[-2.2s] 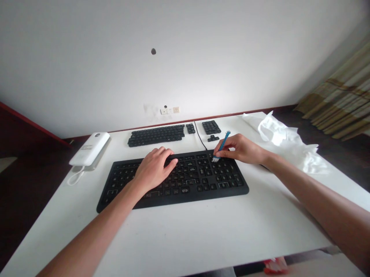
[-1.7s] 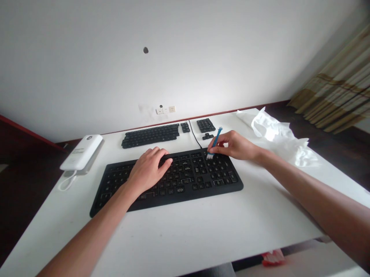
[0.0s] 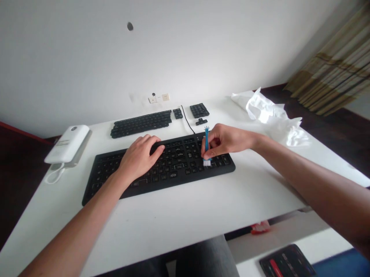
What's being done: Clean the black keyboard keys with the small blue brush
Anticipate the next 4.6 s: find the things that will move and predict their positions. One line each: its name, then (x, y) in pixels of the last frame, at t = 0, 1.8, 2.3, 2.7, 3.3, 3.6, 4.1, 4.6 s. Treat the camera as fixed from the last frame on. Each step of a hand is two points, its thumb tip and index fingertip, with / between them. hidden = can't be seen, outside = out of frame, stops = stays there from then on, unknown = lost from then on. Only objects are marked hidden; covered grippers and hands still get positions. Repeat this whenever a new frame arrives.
small blue brush: (207, 146) (203, 128) (205, 127) (205, 128) (209, 123) (208, 126) (208, 128) (211, 129)
left hand: (162, 146)/(161, 144) outside outside/(305, 269) outside/(300, 266) (221, 268)/(221, 266) (118, 137)/(123, 139) (120, 142)/(123, 145) (127, 141)/(130, 144)
right hand: (205, 161)/(203, 158) (198, 139)/(198, 138) (199, 138)/(200, 138) (199, 138)/(200, 138) (209, 114)/(201, 132) (206, 117)/(202, 135) (203, 119)/(202, 137) (203, 120)/(201, 139)

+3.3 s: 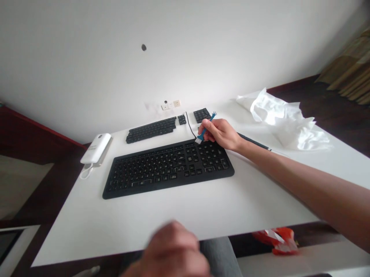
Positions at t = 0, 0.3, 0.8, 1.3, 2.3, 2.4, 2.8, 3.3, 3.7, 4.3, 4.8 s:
small blue brush: (206, 128) (205, 131) (206, 133) (207, 134) (198, 144) (199, 146) (204, 149) (204, 147) (199, 140) (202, 131) (202, 132)
left hand: (196, 257)/(204, 260) (129, 142)/(134, 144) (132, 147)/(135, 149) (138, 146)/(141, 148) stops
right hand: (203, 120)/(200, 137) (201, 123)/(202, 139) (199, 125)/(201, 141) (198, 126)/(200, 143) (194, 136)/(196, 154) (193, 138)/(197, 156) (193, 143)/(201, 158) (194, 142)/(203, 157) (195, 136)/(195, 151) (198, 128)/(200, 141) (198, 128)/(199, 140)

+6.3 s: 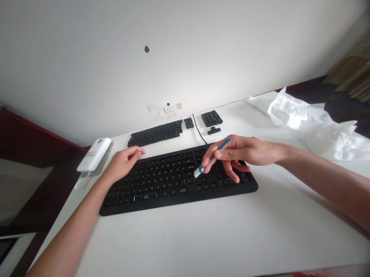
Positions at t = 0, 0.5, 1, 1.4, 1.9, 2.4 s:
small blue brush: (212, 158) (220, 168) (221, 173) (222, 166) (227, 166) (229, 162)
right hand: (213, 155)/(203, 167) (219, 168)/(217, 181) (217, 173)/(220, 188) (219, 166)/(226, 179) (222, 165)/(233, 179) (223, 161)/(234, 171)

